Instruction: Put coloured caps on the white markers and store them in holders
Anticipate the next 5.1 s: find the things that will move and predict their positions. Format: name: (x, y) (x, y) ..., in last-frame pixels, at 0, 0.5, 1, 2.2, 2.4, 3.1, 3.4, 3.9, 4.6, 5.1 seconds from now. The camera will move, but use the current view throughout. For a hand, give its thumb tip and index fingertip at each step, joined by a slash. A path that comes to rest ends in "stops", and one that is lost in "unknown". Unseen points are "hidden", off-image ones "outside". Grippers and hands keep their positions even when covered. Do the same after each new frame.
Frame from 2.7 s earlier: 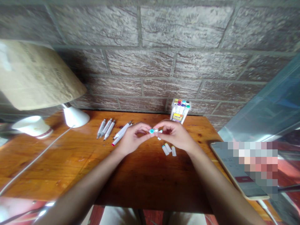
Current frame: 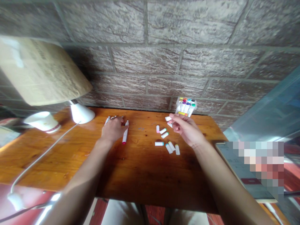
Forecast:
white marker with red cap: (126, 133) (136, 134) (150, 126) stops
white marker cap: (168, 119) (168, 119) (166, 122) hidden hidden (157, 129) (160, 124) (158, 126) (152, 127) (163, 120)
right hand: (170, 115)/(170, 119) (169, 116)/(170, 120) (166, 118)/(168, 121) (164, 126)/(165, 125) (169, 130)/(170, 127) (159, 131)/(157, 126) (161, 130)/(160, 122) (159, 131)/(158, 123) (155, 130)/(153, 124) (164, 121)/(163, 118)

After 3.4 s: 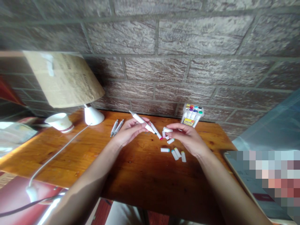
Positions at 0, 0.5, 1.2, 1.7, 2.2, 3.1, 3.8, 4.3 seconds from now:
uncapped white marker: (142, 122) (142, 121) (145, 124) (150, 123) (160, 134) (138, 130) (133, 131) (127, 128)
white marker cap: (167, 130) (166, 131) (160, 132) (170, 126) (175, 127) (171, 126) (175, 128) (180, 138)
left hand: (147, 125)/(149, 121) (149, 125)/(150, 122) (152, 129)/(154, 124) (153, 128)/(155, 126) (161, 141)/(162, 138) (141, 130)/(135, 133) (135, 130)/(130, 133) (130, 128)/(127, 125)
right hand: (168, 135)/(167, 127) (166, 137)/(165, 129) (162, 135)/(160, 130) (172, 127)/(170, 124) (173, 129)/(173, 122) (172, 125)/(174, 122) (171, 131)/(172, 127) (179, 140)/(176, 140)

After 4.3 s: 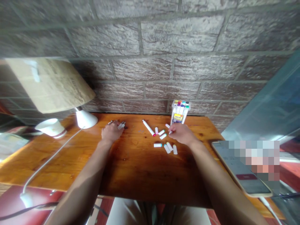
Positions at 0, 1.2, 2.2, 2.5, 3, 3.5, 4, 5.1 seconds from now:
white marker with red cap: (149, 128) (190, 99) (193, 94) (194, 94) (188, 96) (188, 101) hidden hidden
uncapped white marker: (120, 128) (113, 133) (113, 133) (113, 133) (113, 133) (113, 133) hidden hidden
left hand: (123, 128)/(120, 126) (134, 121)/(132, 117) (135, 121)/(132, 118) (136, 121)/(133, 118) (136, 121)/(133, 118) (135, 121)/(133, 118) (129, 122)/(124, 120) (122, 126)/(120, 125)
right hand: (171, 135)/(168, 135) (179, 108)/(181, 103) (188, 100)/(188, 100) (188, 99)/(188, 99) (186, 99)/(188, 98) (187, 101)/(188, 100) (188, 100)/(189, 100) (158, 129)/(157, 132)

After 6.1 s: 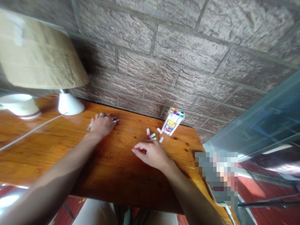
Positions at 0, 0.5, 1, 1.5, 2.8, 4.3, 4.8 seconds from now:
left hand: (116, 122)/(111, 122) (118, 122)/(113, 124) (118, 122)/(114, 124) (119, 122)/(115, 121) (124, 118)/(123, 118) stops
right hand: (134, 150)/(134, 152) (134, 150)/(135, 152) (135, 149)/(135, 152) (154, 135)/(151, 137) (160, 140)/(158, 137) (173, 111)/(171, 113) (173, 111)/(171, 113)

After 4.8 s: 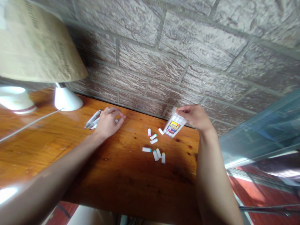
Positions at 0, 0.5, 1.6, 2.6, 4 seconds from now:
white marker cap: hidden hidden (180, 108) (185, 112) hidden
right hand: (177, 112)/(175, 113) (177, 112)/(175, 114) (183, 104)/(182, 103) (187, 110)/(184, 109) (184, 114)/(183, 114)

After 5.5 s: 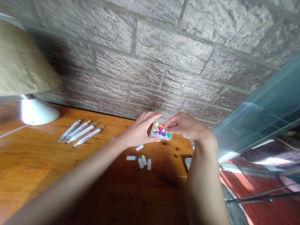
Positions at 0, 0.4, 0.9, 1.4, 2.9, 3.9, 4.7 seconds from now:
left hand: (160, 141)/(163, 116) (161, 136)/(163, 120) (159, 135)/(162, 120) (159, 133)/(161, 120) stops
right hand: (168, 131)/(164, 132) (169, 128)/(164, 130) (168, 128)/(163, 131) (168, 125)/(165, 128) (171, 126)/(168, 129) (169, 125)/(165, 126) (169, 122)/(168, 125)

